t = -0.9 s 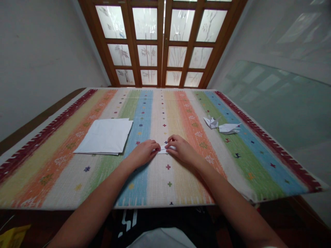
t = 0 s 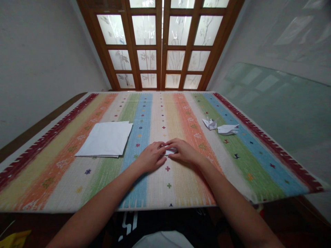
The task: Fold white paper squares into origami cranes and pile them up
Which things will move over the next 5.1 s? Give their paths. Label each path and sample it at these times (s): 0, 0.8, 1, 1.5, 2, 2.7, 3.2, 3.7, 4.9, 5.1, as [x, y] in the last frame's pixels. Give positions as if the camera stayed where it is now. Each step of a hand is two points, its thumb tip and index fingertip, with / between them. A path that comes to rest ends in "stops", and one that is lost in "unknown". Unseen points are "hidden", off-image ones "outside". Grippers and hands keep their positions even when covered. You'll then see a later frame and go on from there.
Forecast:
white origami crane: [169, 151] [168, 146] [167, 144] [164, 144] [165, 144] [163, 142] stops
left hand: [165, 157]/[166, 156] [164, 151]/[162, 153] [165, 151]/[163, 153] [164, 144]/[162, 148] [164, 144]/[162, 148] [162, 142]/[160, 147] [161, 142]/[159, 147] [160, 142]/[160, 147] [163, 142]/[161, 141] [163, 142]/[162, 143]
right hand: [170, 155]/[164, 152] [169, 154]/[176, 158] [164, 151]/[168, 155] [164, 143]/[166, 143] [164, 143]/[165, 145] [162, 145]/[163, 143] [162, 144]/[164, 145] [163, 145]/[162, 145] [164, 142]/[161, 141] [165, 142]/[162, 141]

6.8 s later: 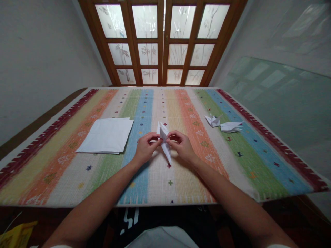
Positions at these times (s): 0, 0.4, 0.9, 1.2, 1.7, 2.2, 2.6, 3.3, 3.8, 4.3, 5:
white origami crane: [164, 141] [165, 142] [163, 144] [162, 144] [164, 144] [160, 141] [161, 141] [162, 140] [163, 139] [165, 132] [165, 135]
left hand: [163, 140]/[163, 139] [163, 140]/[158, 136] [165, 140]/[161, 141] [162, 139]/[158, 144] [164, 139]/[152, 144] [160, 137]/[157, 135] [160, 136]/[154, 136] [162, 138]/[160, 138] [162, 139]/[157, 137] [164, 142]/[161, 139] [167, 144]/[163, 138]
right hand: [165, 140]/[167, 139] [165, 139]/[171, 139] [163, 142]/[169, 139] [162, 144]/[164, 137] [161, 144]/[162, 144] [167, 145]/[158, 140] [165, 144]/[161, 141] [167, 143]/[163, 140] [166, 143]/[164, 141] [166, 143]/[167, 141] [164, 142]/[164, 134]

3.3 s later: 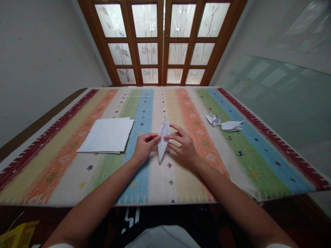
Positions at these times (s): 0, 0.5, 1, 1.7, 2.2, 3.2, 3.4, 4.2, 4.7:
white origami crane: [163, 139] [163, 139] [165, 132] [165, 135] [165, 138] [168, 136] [166, 135] stops
left hand: [162, 138]/[160, 137] [162, 138]/[157, 136] [165, 142]/[162, 138] [167, 143]/[164, 138] [168, 144]/[164, 147] [167, 143]/[158, 142] [166, 145]/[164, 143] [164, 141]/[162, 137] [163, 142]/[156, 132]
right hand: [167, 142]/[164, 140] [166, 143]/[164, 140] [166, 142]/[167, 140] [165, 142]/[165, 134] [164, 142]/[167, 145] [167, 139]/[168, 138] [165, 140]/[171, 139] [168, 139]/[167, 138] [167, 139]/[170, 135]

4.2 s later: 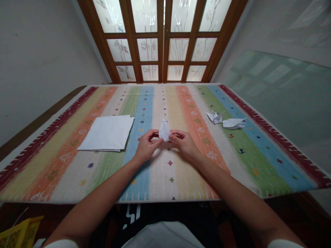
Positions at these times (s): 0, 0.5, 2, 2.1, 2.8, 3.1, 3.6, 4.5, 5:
white origami crane: [164, 132] [165, 132] [167, 143] stops
left hand: [164, 139]/[162, 135] [163, 140]/[156, 130] [169, 153]/[167, 145] [169, 154]/[167, 146] [170, 154]/[168, 148] [170, 152]/[168, 146] [170, 152]/[168, 147] [169, 149]/[167, 145] [170, 149]/[168, 146]
right hand: [169, 136]/[168, 136] [167, 137]/[171, 132] [170, 138]/[170, 135] [170, 139]/[169, 135] [173, 140]/[174, 142] [171, 139]/[173, 140] [171, 139]/[174, 137] [171, 138]/[175, 134] [171, 138]/[174, 133]

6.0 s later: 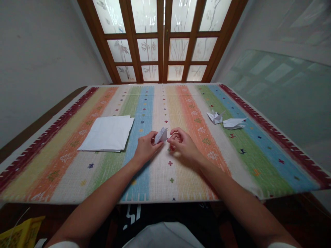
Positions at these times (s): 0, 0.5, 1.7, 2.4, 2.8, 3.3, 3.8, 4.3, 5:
white origami crane: [161, 136] [165, 141] [163, 139] [164, 138] [165, 139] [166, 141] [166, 142] [166, 139] [166, 137]
left hand: [164, 143]/[162, 138] [164, 138]/[165, 143] [159, 138]/[154, 130] [162, 139]/[156, 134] [163, 140]/[158, 137] [165, 142]/[161, 140] [166, 143]/[162, 140] [161, 141]/[160, 135] [164, 142]/[161, 137]
right hand: [166, 139]/[171, 136] [166, 139]/[170, 137] [168, 139]/[169, 137] [170, 138]/[169, 136] [171, 138]/[168, 135] [165, 142]/[171, 143] [166, 140]/[173, 141] [169, 137]/[172, 137] [173, 133]/[174, 132]

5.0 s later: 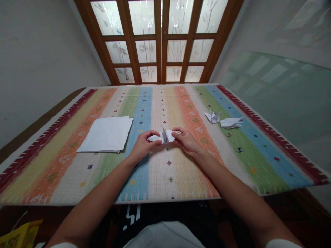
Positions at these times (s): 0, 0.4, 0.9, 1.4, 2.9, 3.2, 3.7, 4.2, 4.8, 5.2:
white origami crane: [165, 137] [165, 135] [165, 133] [166, 132] [221, 121] [217, 122] stops
white paper square: [107, 134] [107, 134] [107, 134] [107, 134] [107, 134] [105, 134] [155, 128] [168, 132] [168, 129] [168, 129]
left hand: [163, 142]/[160, 137] [160, 135]/[158, 132] [157, 133]/[155, 131] [155, 132]/[153, 129] [142, 137]/[145, 136] [138, 137]/[137, 133] [155, 146]/[168, 139] [160, 147]/[171, 144] [155, 137]/[153, 128] [154, 137]/[146, 122]
right hand: [171, 133]/[172, 132] [172, 131]/[174, 130] [175, 130]/[175, 128] [177, 129]/[179, 128] [230, 119]/[229, 118] [235, 117]/[237, 111] [198, 123]/[193, 118] [185, 140]/[178, 136] [186, 129]/[190, 136] [184, 131]/[189, 130]

